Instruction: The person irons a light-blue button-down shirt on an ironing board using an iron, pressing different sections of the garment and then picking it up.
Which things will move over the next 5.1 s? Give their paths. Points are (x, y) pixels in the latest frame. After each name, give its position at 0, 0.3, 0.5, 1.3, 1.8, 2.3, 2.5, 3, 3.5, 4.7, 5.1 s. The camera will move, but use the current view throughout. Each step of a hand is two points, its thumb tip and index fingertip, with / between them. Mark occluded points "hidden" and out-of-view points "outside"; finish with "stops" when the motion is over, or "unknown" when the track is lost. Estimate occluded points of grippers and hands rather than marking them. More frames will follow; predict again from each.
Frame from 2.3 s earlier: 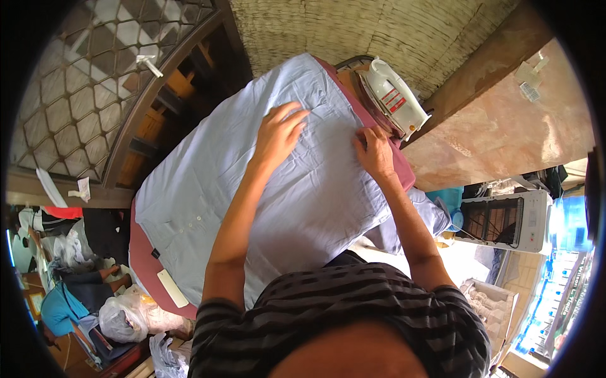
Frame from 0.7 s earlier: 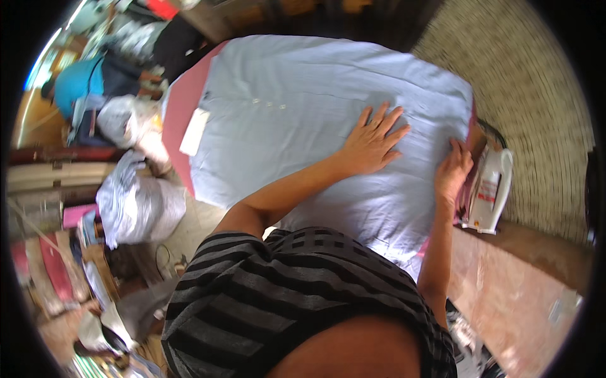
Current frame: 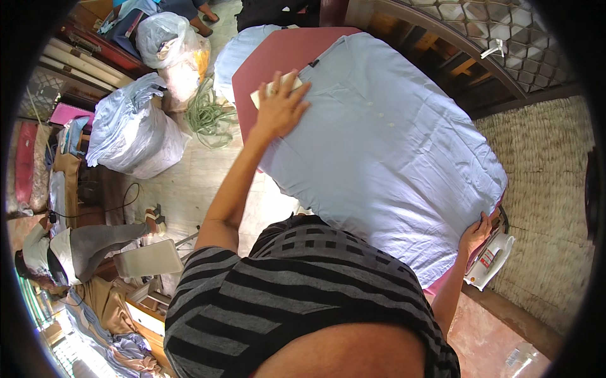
light-blue button shirt: (379, 156) (371, 151) (376, 144) (390, 159) (401, 172) (396, 162) (400, 160) (408, 168) (412, 173) (401, 160) (399, 157)
white electric iron: (489, 260) (489, 260) (489, 260) (489, 260) (489, 260) (489, 260) (489, 260) (489, 260) (486, 256) (484, 225) (475, 241)
left hand: (307, 103)/(308, 83) (288, 80)/(284, 58) (307, 70)/(295, 54) (307, 96)/(282, 81) (308, 81)/(293, 69) (447, 186)/(460, 173) (453, 193)/(465, 180) (457, 207)/(471, 191) (459, 211)/(472, 196) (446, 180)/(458, 167) (445, 178)/(458, 164)
right hand: (479, 221)/(485, 211) (480, 222)/(485, 213) (479, 224)/(484, 214) (476, 226)/(482, 216) (473, 216)/(480, 207) (472, 222)/(481, 212) (471, 223)/(481, 214) (483, 233)/(490, 226) (500, 247)/(493, 254) (496, 213)/(497, 216) (478, 238)/(489, 231)

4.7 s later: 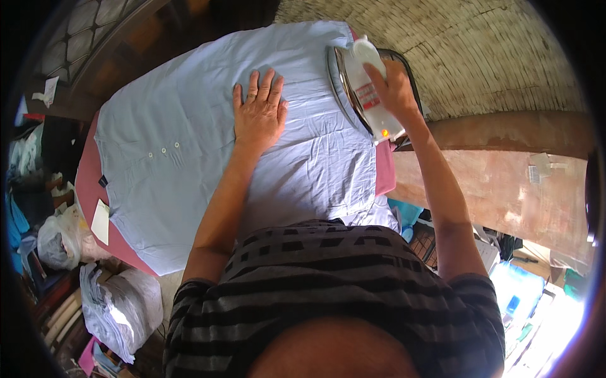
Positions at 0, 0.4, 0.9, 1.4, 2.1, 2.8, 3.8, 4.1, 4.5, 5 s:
light-blue button shirt: (227, 142) (223, 142) (222, 145) (211, 138) (208, 143) (219, 144) (224, 148) (222, 146) (213, 156) (209, 161)
white electric iron: (367, 91) (374, 114) (362, 113) (340, 98) (327, 92) (348, 123) (329, 92) (309, 91) (230, 100) (179, 111)
left hand: (284, 101)/(281, 78) (282, 100)/(278, 75) (290, 111)/(278, 77) (295, 112)/(275, 72) (286, 121)/(270, 82) (260, 103)/(249, 79) (119, 146)/(114, 154) (110, 154)/(108, 161) stops
right hand: (366, 68)/(373, 66) (374, 109)/(378, 91) (358, 100)/(363, 94) (338, 78)/(339, 73) (326, 70)/(327, 74) (350, 113)/(355, 111) (340, 88)/(341, 74) (322, 83)/(321, 70) (226, 96)/(237, 78) (167, 110)/(175, 88)

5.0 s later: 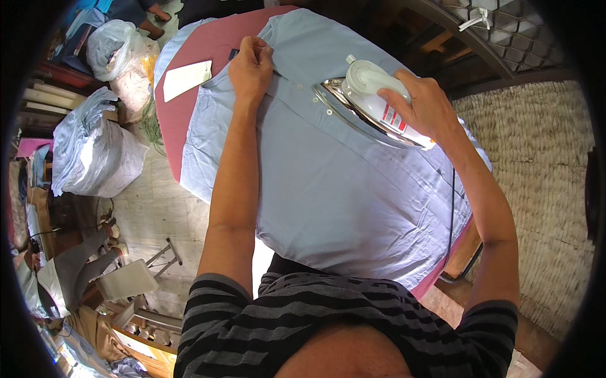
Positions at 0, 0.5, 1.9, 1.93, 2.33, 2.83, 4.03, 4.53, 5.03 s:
light-blue button shirt: (331, 156) (341, 157) (344, 160) (345, 161) (342, 158) (338, 157) (343, 163) (333, 143) (326, 144)
white electric iron: (377, 104) (372, 95) (433, 188) (432, 186) (407, 172) (407, 159) (429, 190) (419, 187) (426, 193)
left hand: (270, 49)/(262, 46) (270, 51)/(264, 45) (273, 102)/(282, 84) (274, 100)/(283, 85) (275, 90)/(280, 80) (284, 91)/(282, 86) (278, 90)/(275, 83) (279, 91)/(275, 88) (390, 153)/(398, 131)
right hand: (378, 94)/(391, 86) (363, 80)/(376, 78) (439, 180)/(445, 176) (439, 179)/(444, 174) (411, 163)/(418, 161) (410, 145)/(415, 144) (434, 186)/(438, 180) (431, 175)/(437, 176) (440, 172)/(444, 178)

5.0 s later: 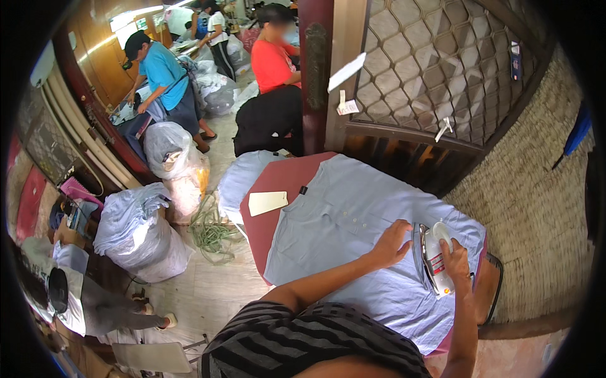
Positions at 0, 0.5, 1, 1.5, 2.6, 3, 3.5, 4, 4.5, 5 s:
light-blue button shirt: (365, 244) (374, 242) (393, 255) (419, 264) (381, 252) (371, 247) (371, 247) (368, 253) (370, 255) (377, 260)
white electric iron: (437, 259) (444, 297) (436, 276) (436, 263) (455, 269) (441, 269) (441, 296) (467, 275) (467, 264) (471, 252)
left hand: (406, 240)/(408, 224) (407, 258)/(416, 239) (399, 252)/(409, 236) (439, 263)/(449, 242) (457, 268)/(469, 256) (448, 265)/(451, 254) (430, 258)/(434, 251) (422, 271)/(431, 247) (418, 256)/(426, 237) (414, 253)/(423, 235)
right hand: (442, 240)/(447, 245) (457, 284)/(455, 291) (454, 265)/(445, 268) (454, 275)/(453, 270) (467, 290)/(467, 289) (457, 283)/(453, 277) (454, 292)/(449, 292) (476, 261)/(479, 261) (470, 261)/(477, 255) (473, 250)/(477, 244)

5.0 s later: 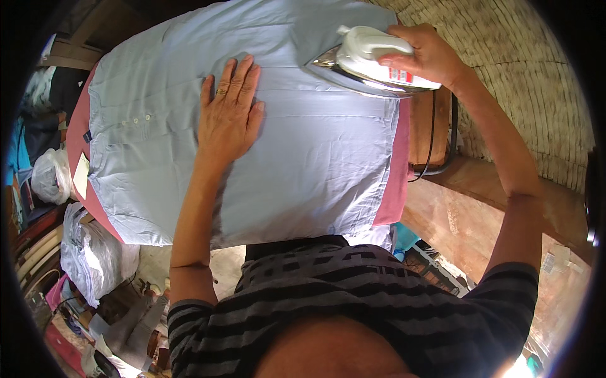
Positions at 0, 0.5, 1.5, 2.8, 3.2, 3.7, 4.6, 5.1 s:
light-blue button shirt: (246, 118) (233, 128) (223, 116) (237, 111) (242, 112) (220, 110) (250, 120) (236, 125)
white electric iron: (377, 64) (365, 60) (259, 124) (437, 122) (442, 129) stops
left hand: (256, 102)/(257, 67) (258, 101)/(256, 66) (163, 120)/(143, 100) (356, 87)/(374, 81) (372, 77)/(379, 77) (388, 89)/(392, 88) (402, 104)/(406, 104) (374, 109)/(383, 95)
right hand: (378, 61)/(385, 47) (372, 58)/(379, 40) (241, 102)/(269, 99) (453, 100)/(447, 113) (410, 141)/(427, 128) (375, 169)/(387, 169) (387, 192)/(391, 189) (442, 174)/(455, 165)

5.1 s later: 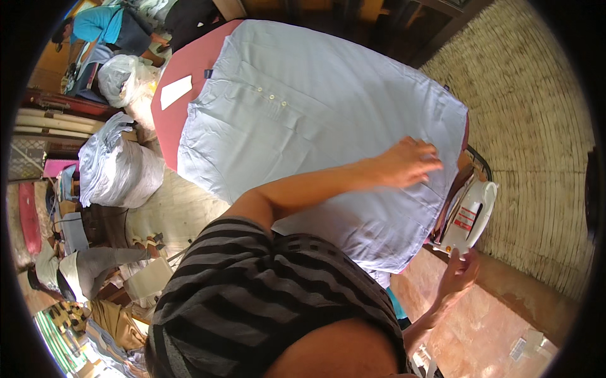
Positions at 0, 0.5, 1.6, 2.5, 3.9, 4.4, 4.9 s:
light-blue button shirt: (322, 137) (323, 132) (289, 119) (292, 125) (297, 132) stops
white electric iron: (468, 215) (473, 224) (271, 24) (268, 28) (262, 37) (271, 41) (274, 42)
left hand: (424, 177)/(435, 169) (240, 56)/(236, 46) (232, 44)/(228, 43) (230, 43)/(228, 43) (247, 75)/(242, 79) (246, 73)/(240, 76) (244, 72)/(238, 73)
right hand: (452, 252)/(465, 249) (489, 215)/(485, 222) (256, 13)/(274, 8) (248, 16)/(269, 13) (237, 25)/(256, 19) (246, 28)/(264, 20) (254, 29)/(273, 23)

